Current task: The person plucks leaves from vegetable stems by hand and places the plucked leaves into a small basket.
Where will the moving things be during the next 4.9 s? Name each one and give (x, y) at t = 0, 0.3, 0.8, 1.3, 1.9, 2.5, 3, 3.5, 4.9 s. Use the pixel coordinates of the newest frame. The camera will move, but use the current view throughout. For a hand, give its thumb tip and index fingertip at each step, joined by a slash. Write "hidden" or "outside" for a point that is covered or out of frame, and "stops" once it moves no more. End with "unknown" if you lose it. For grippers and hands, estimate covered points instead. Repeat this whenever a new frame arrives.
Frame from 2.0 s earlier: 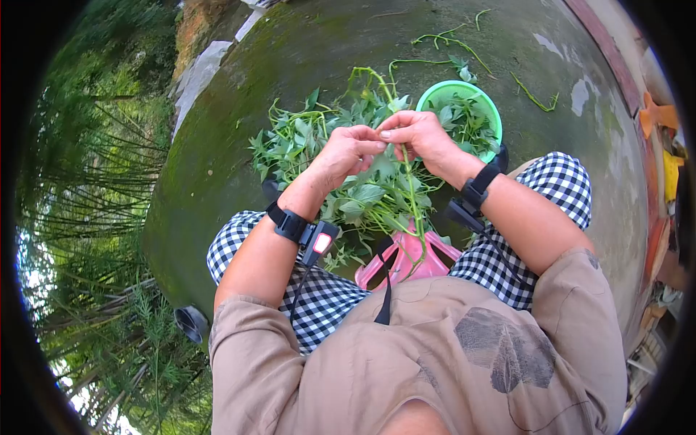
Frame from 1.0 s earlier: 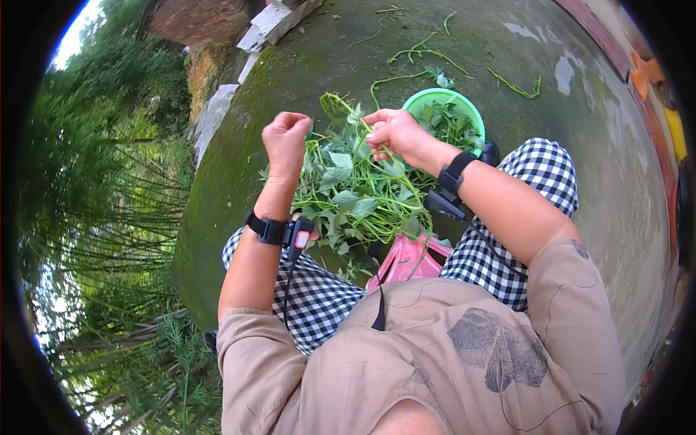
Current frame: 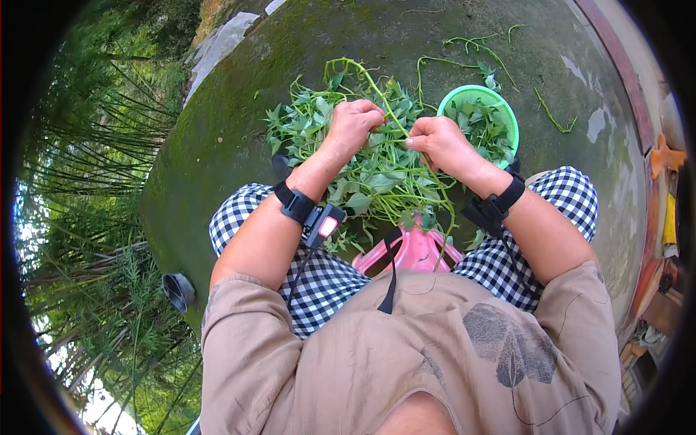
long green vine stem: (405, 133) (403, 129) (399, 123) (409, 124) (416, 88) (379, 68) (416, 87) (400, 109) (416, 115)
left hand: (379, 116)/(382, 120) (382, 118)/(378, 119) (375, 106)/(376, 113) (299, 66)/(312, 64) (322, 97)/(327, 97) (384, 109)/(396, 94) (282, 76)/(290, 61) (386, 109)/(385, 106) (300, 77)/(306, 75)
right hand: (406, 144)/(413, 147) (409, 141)/(415, 139) (402, 132)/(406, 132) (413, 138)/(416, 139) (436, 116)/(427, 122) (411, 105)/(402, 109) (427, 103)/(425, 107) (407, 116)/(408, 121) (420, 122)/(422, 128)

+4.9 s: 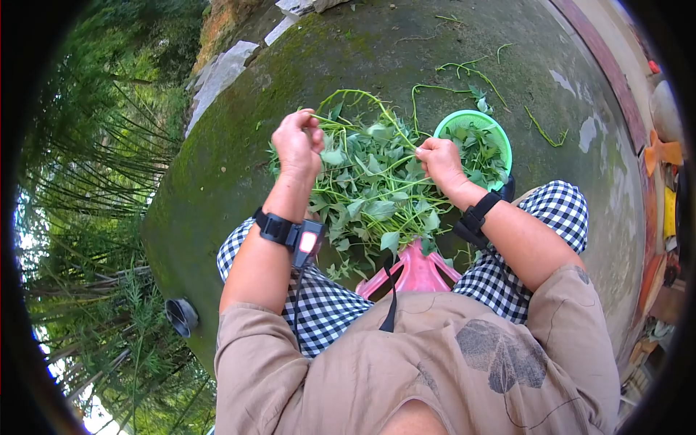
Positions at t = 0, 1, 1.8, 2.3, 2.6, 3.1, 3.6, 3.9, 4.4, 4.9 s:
long green vine stem: (412, 145) (408, 147) (403, 148) (408, 153) (400, 156) (399, 151) (401, 152) (395, 153) stops
green leaf with stalk: (375, 133) (392, 157) (394, 160) (398, 159) (393, 168) (393, 160) (390, 160) (388, 168) (388, 164) (384, 155)
left hand: (305, 112)/(310, 110) (367, 134)/(369, 130) (393, 154)/(393, 154) (306, 116)/(310, 109) (389, 170)/(390, 163) (395, 163)/(394, 167) (390, 165)/(388, 169) stops
right hand: (416, 152)/(418, 157) (402, 169)/(402, 171) (399, 169)/(402, 166) (405, 174)/(407, 171) (398, 178)/(399, 174) (399, 173)/(405, 168) (393, 174)/(396, 171) (392, 173)/(395, 170) (393, 167)/(393, 166) (392, 168)/(393, 163)

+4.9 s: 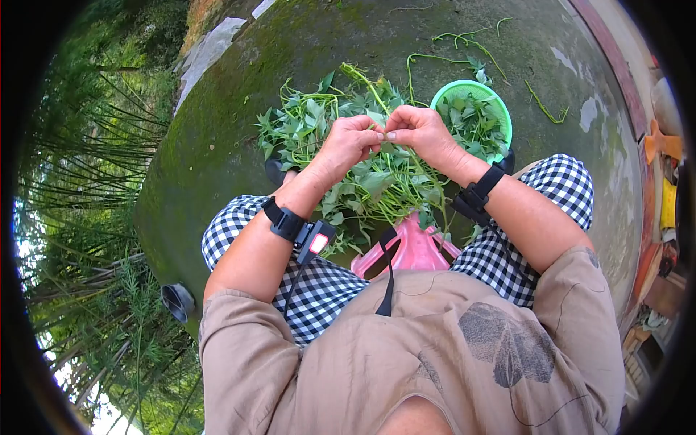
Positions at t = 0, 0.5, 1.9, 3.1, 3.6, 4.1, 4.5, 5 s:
long green vine stem: (391, 122) (384, 120) (381, 125) (412, 121) (399, 121) (407, 113) (396, 118) (403, 122)
green leaf with stalk: (378, 122) (375, 121) (374, 134) (391, 141) (390, 136) (385, 116) (387, 124) (380, 123)
left hand: (383, 134)/(384, 137) (376, 129)/(378, 134) (375, 132)/(376, 136) (391, 134)/(388, 126) (389, 126)/(385, 126) (374, 121)/(380, 118) (384, 129)/(385, 131) (374, 132)/(375, 133)
right hand: (388, 136)/(388, 130) (385, 145)/(384, 138) (383, 143)/(381, 136) (410, 125)/(407, 124) (396, 135)/(395, 131) (398, 118)/(398, 115) (397, 135)/(397, 129) (394, 119)/(396, 118)

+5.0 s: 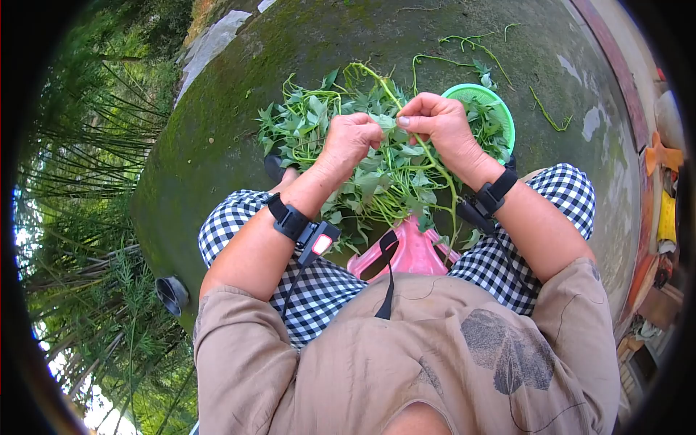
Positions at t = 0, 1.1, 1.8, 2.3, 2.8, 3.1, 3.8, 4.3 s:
long green vine stem: (410, 125) (417, 126) (434, 193) (454, 125) (445, 97) (436, 105) (415, 81) (408, 106)
green leaf with stalk: (386, 125) (406, 145) (506, 130) hidden hidden hidden hidden hidden
left hand: (379, 133)/(380, 135) (410, 152)/(409, 142) (532, 123)/(519, 107) (405, 94)/(404, 93) (376, 119)/(381, 120) (377, 106)/(382, 107) (326, 92)/(331, 89) (354, 108)/(357, 106)
right hand: (401, 121)/(403, 120) (410, 133)/(410, 130) (434, 190)/(427, 189) (455, 124)/(445, 100) (450, 110)/(438, 78) (444, 115)/(439, 108) (433, 97)/(414, 94) (419, 114)/(416, 117)

